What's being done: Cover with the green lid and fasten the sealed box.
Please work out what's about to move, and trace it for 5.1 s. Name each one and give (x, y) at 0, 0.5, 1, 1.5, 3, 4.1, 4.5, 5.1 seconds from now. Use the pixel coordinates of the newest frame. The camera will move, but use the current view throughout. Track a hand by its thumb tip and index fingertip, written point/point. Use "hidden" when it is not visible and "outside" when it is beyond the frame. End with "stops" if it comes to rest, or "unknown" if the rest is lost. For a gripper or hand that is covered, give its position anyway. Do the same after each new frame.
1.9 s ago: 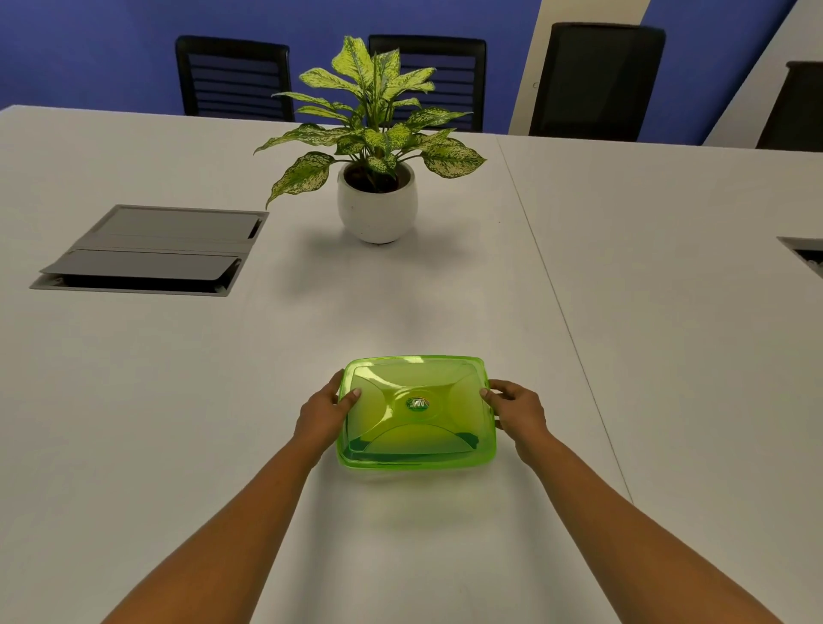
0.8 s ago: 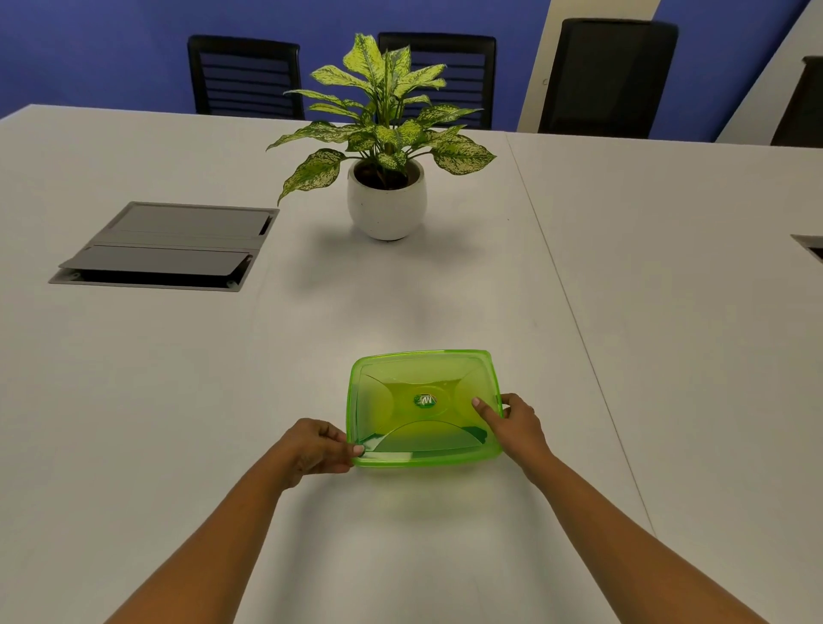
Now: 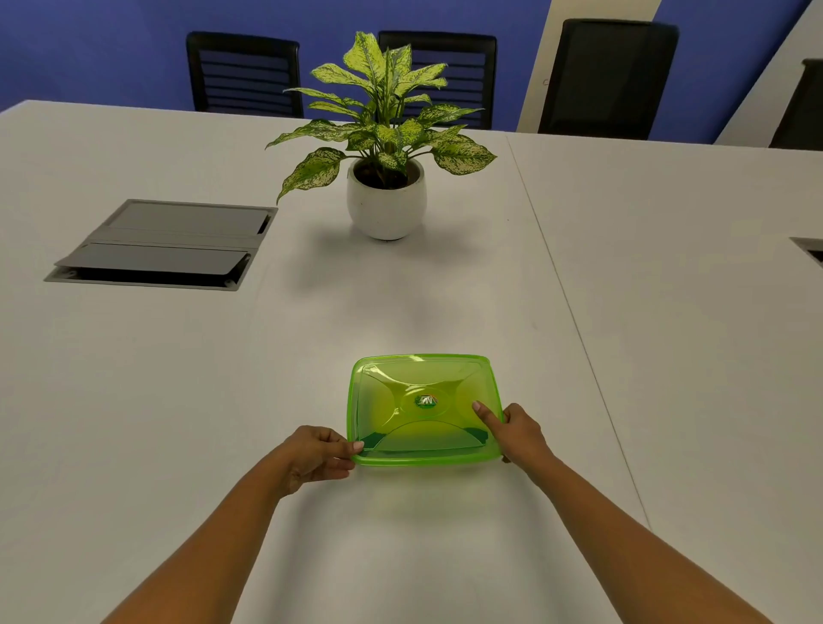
green plastic box with lid: (426, 409) (429, 407) (428, 407) (428, 406) (431, 410) (407, 401) stops
left hand: (361, 448)/(352, 452) (366, 447)/(358, 457) (364, 379)/(359, 368) (365, 372)/(359, 366) (363, 415)/(356, 417) (436, 456)/(424, 385) stops
right hand: (473, 401)/(498, 425) (379, 468)/(370, 414) (380, 463)/(370, 414) (380, 461)/(368, 413) (460, 407)/(504, 403) (466, 445)/(474, 442) (467, 445)/(477, 442) (462, 441)/(469, 446)

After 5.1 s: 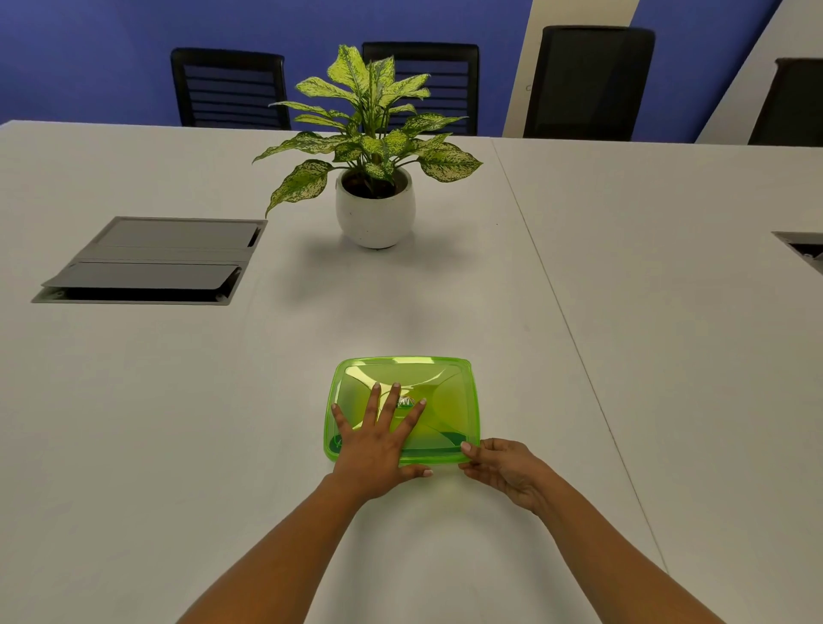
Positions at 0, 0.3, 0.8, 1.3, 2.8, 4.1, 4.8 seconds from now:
green plastic box with lid: (403, 410) (402, 410) (402, 410) (403, 410) (408, 428) (441, 449) (441, 450)
left hand: (434, 466)/(416, 393) (433, 466)/(414, 392) (432, 464)/(412, 391) (433, 465)/(417, 392) (427, 397)/(420, 366) (400, 374)/(393, 372) (397, 380)/(386, 377)
right hand: (459, 447)/(466, 452) (466, 448)/(465, 453) (472, 461)/(469, 455) (473, 442)/(470, 450) (462, 393)/(464, 389) (425, 404)/(439, 368) (427, 406)/(435, 368)

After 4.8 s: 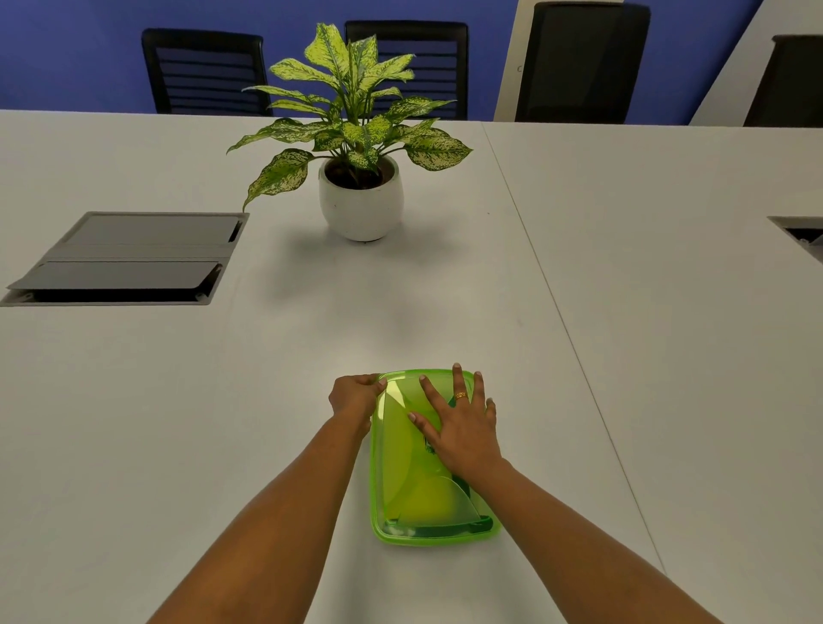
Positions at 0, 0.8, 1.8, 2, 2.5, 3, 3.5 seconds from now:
green plastic box with lid: (432, 455) (440, 451) (442, 462) (442, 460) (398, 399) stops
left hand: (385, 382)/(375, 378) (391, 383)/(390, 366) (413, 410)/(405, 368) (413, 409)/(397, 371) (354, 388)/(322, 378) (393, 404)/(373, 367) (396, 400)/(374, 364)
right hand: (416, 413)/(425, 369) (418, 414)/(415, 369) (430, 361)/(450, 369) (428, 359)/(436, 365) (404, 406)/(416, 368) (409, 409)/(417, 368) (420, 393)/(429, 356)

